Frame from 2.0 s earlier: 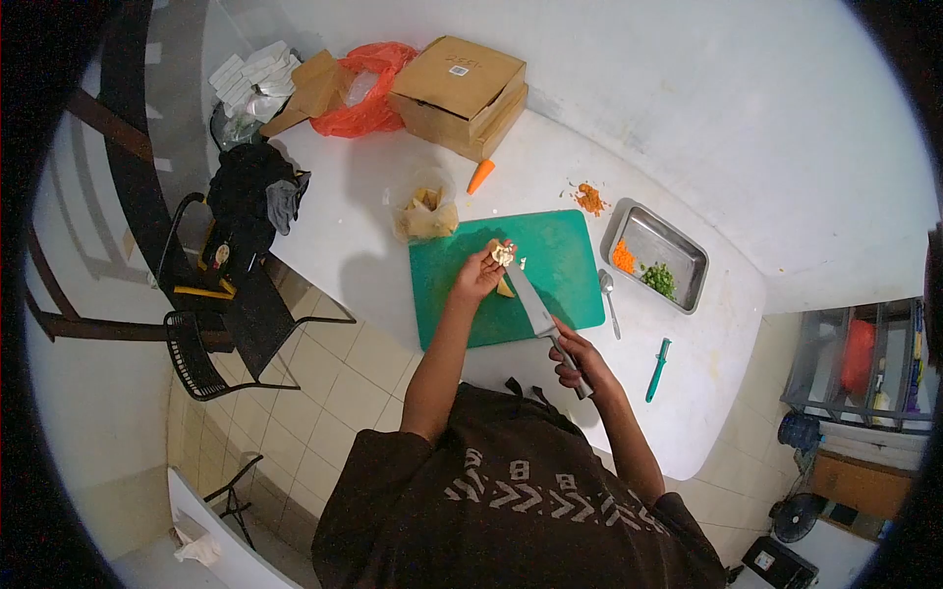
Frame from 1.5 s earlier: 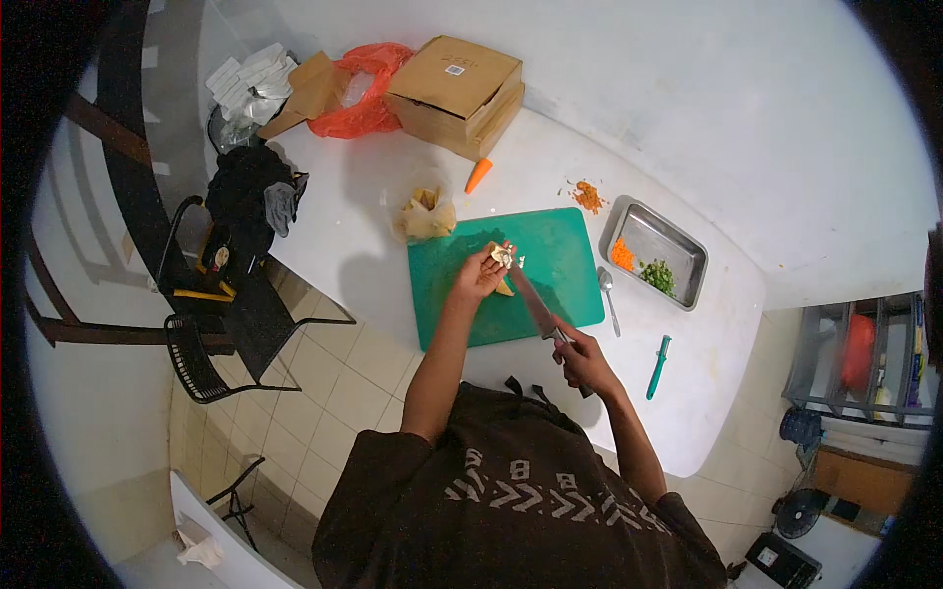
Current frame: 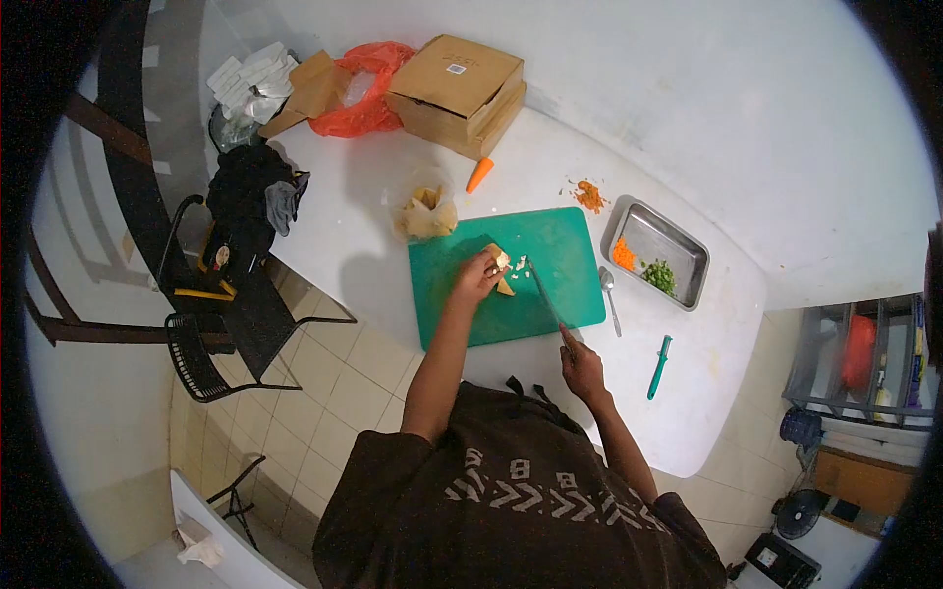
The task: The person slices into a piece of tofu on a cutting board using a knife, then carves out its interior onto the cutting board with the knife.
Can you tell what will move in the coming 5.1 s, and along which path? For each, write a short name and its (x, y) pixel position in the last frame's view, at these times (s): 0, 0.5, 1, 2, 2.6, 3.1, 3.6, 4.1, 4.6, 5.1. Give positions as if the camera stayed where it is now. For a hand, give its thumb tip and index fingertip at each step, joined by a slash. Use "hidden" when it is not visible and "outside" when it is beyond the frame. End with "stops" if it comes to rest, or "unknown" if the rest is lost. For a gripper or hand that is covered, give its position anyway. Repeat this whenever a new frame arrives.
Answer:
large steel kitchen knife: (556, 315) (556, 314) (554, 315) (551, 318) (539, 309) (540, 321) (538, 319) (559, 307) (588, 286) (573, 275)
metal spoon: (610, 296) (610, 296) (610, 296) (610, 296) (610, 296) (610, 296) (610, 296) (610, 296) (610, 296) (605, 276)
left hand: (488, 249)/(495, 249) (490, 250)/(495, 250) (491, 249)/(496, 248) (487, 251)/(492, 250) (505, 253)/(513, 254) (498, 250)/(505, 248) (494, 251)/(501, 251) (480, 253)/(486, 253) (474, 256)/(480, 254) (481, 257)/(489, 258)

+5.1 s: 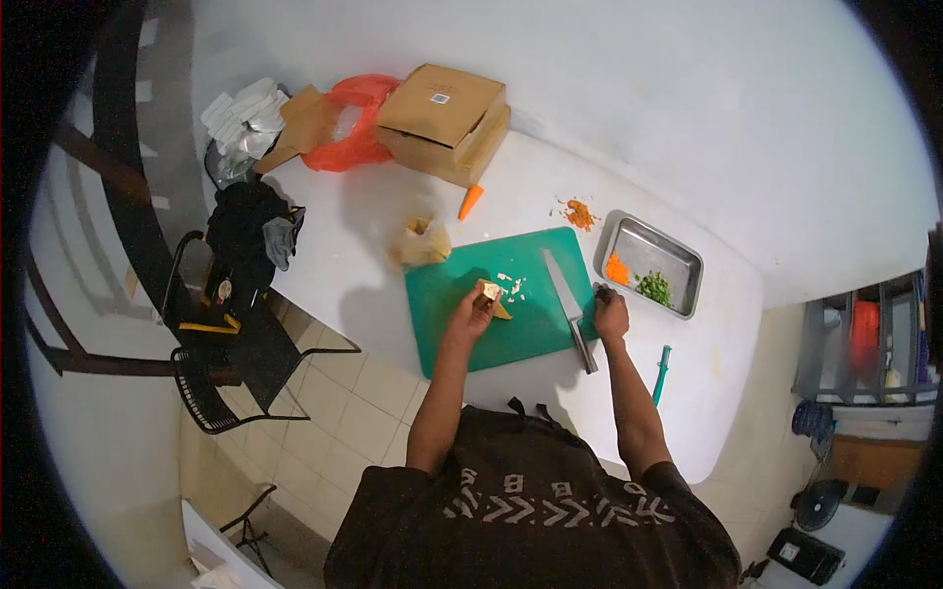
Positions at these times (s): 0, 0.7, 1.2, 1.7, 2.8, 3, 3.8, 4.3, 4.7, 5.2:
metal spoon: (601, 293) (546, 311) (539, 324) (527, 297) stops
right hand: (598, 297)/(607, 289) (545, 309)/(546, 302) (539, 317)/(528, 314) (541, 304)/(535, 299) (533, 307)/(527, 300) (538, 297)/(531, 295) stops

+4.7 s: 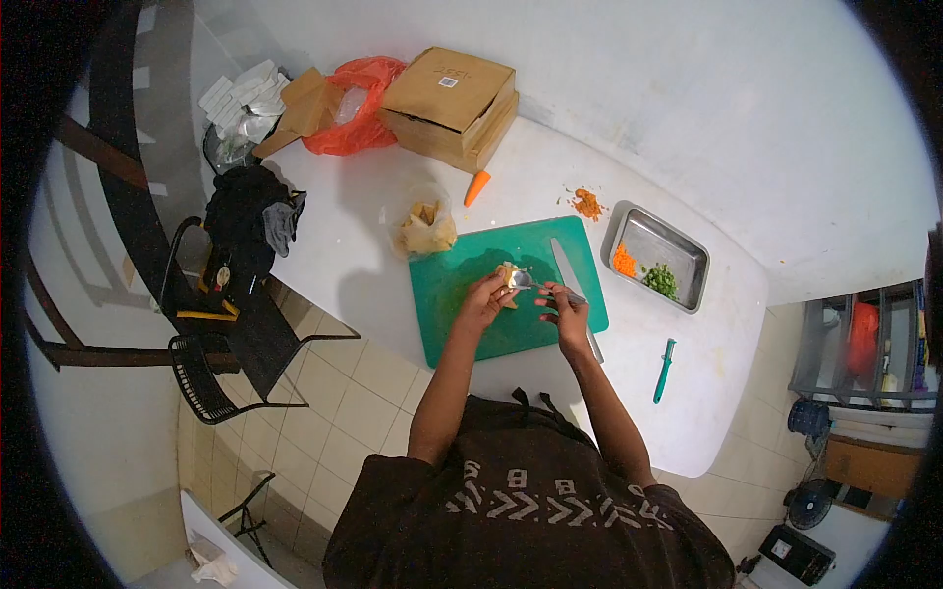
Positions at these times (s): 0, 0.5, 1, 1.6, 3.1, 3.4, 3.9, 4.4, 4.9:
fried tofu piece with white interior: (507, 274) (507, 273) (506, 272) (503, 270) (493, 269) stops
left hand: (499, 271)/(506, 272) (502, 273)/(508, 270) (503, 272)/(506, 268) (497, 269)/(502, 267) (480, 266)/(492, 264) (481, 258)/(494, 254) (481, 258)/(495, 251) (475, 259)/(486, 253) (484, 260)/(493, 254)
right hand: (558, 286)/(546, 285) (558, 286)/(547, 286) (557, 286)/(546, 285) (558, 286)/(548, 284) (550, 307)/(547, 293) (551, 306)/(546, 294) (548, 305)/(545, 292) (545, 310)/(540, 298) (540, 311)/(535, 300)

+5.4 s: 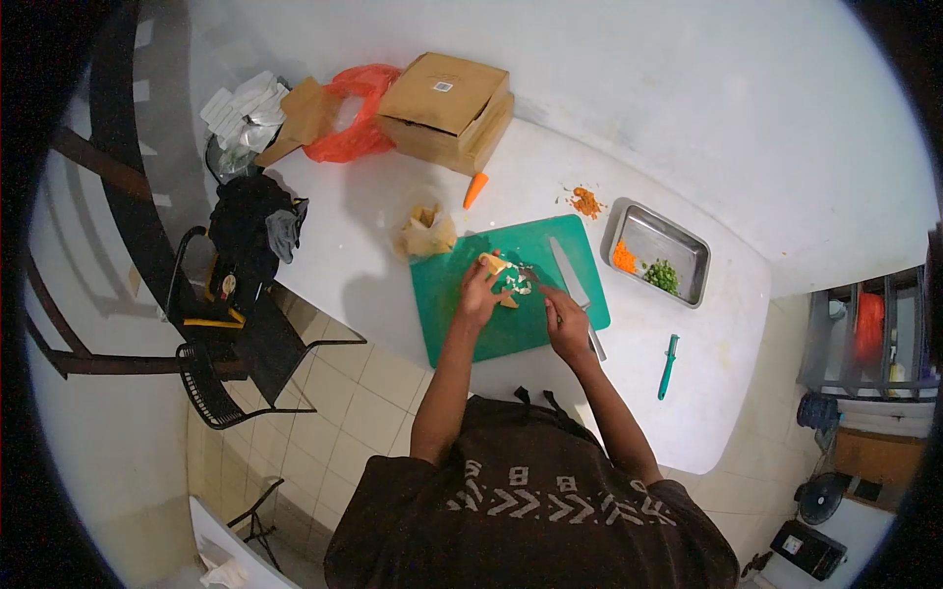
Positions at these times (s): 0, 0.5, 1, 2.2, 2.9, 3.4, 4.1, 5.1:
fried tofu piece with white interior: (492, 264) (499, 273) (506, 271) (501, 284) (499, 286) (497, 286) (506, 278) (510, 275)
metal spoon: (542, 290) (532, 296) (530, 293) (525, 293) (525, 297) (524, 297) (528, 292) (531, 285)
left hand: (484, 260)/(492, 254) (488, 265)/(494, 264) (493, 267)/(500, 264) (491, 270)/(499, 273) (493, 272)/(498, 280) (494, 270)/(499, 277) (499, 265)/(504, 269) (497, 269)/(503, 268)
right hand: (547, 304)/(543, 292) (541, 313)/(535, 297) (538, 315)/(530, 296) (543, 320)/(526, 302) (546, 321)/(527, 307) (541, 320)/(526, 307) (537, 314)/(526, 296) (543, 307)/(533, 290)

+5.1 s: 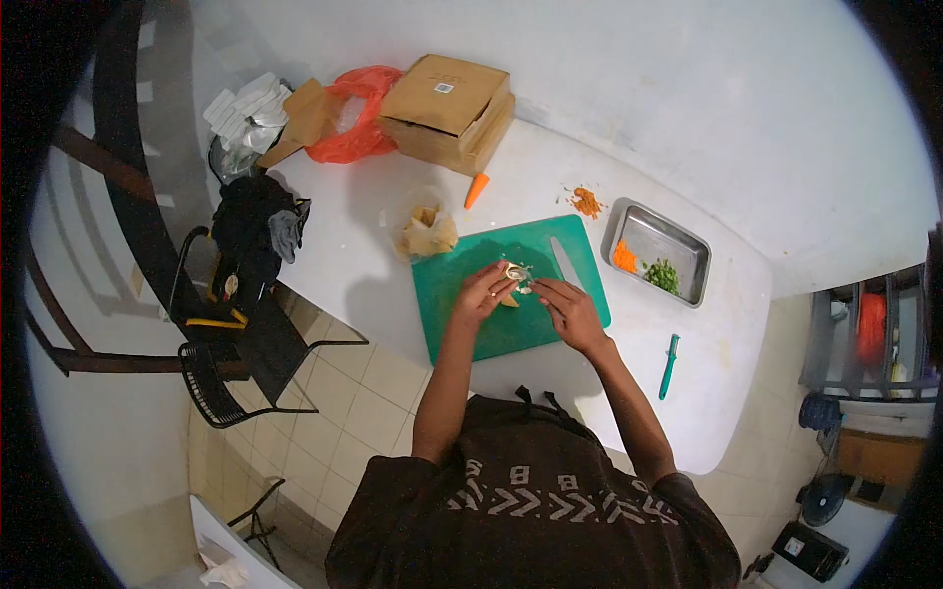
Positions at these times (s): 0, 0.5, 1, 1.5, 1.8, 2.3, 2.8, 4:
fried tofu piece with white interior: (513, 272) (511, 274) (506, 271) (497, 273) (499, 272) (501, 267) stops
metal spoon: (532, 281) (543, 283) (549, 287) (547, 295) (547, 296) (544, 293) (547, 295) (536, 268)
left hand: (500, 266)/(506, 265) (501, 263)/(505, 260) (498, 265)/(496, 260) (484, 267)/(488, 267) (486, 269)/(488, 267) (488, 269)/(489, 264) (485, 267)/(482, 258) (478, 264)/(482, 261)
right hand: (544, 303)/(534, 286) (556, 283)/(543, 281) (569, 286)/(554, 285) (549, 309)/(547, 292) (552, 310)/(549, 294) (554, 309)/(548, 297) (553, 310)/(548, 297) (539, 257)/(534, 261)

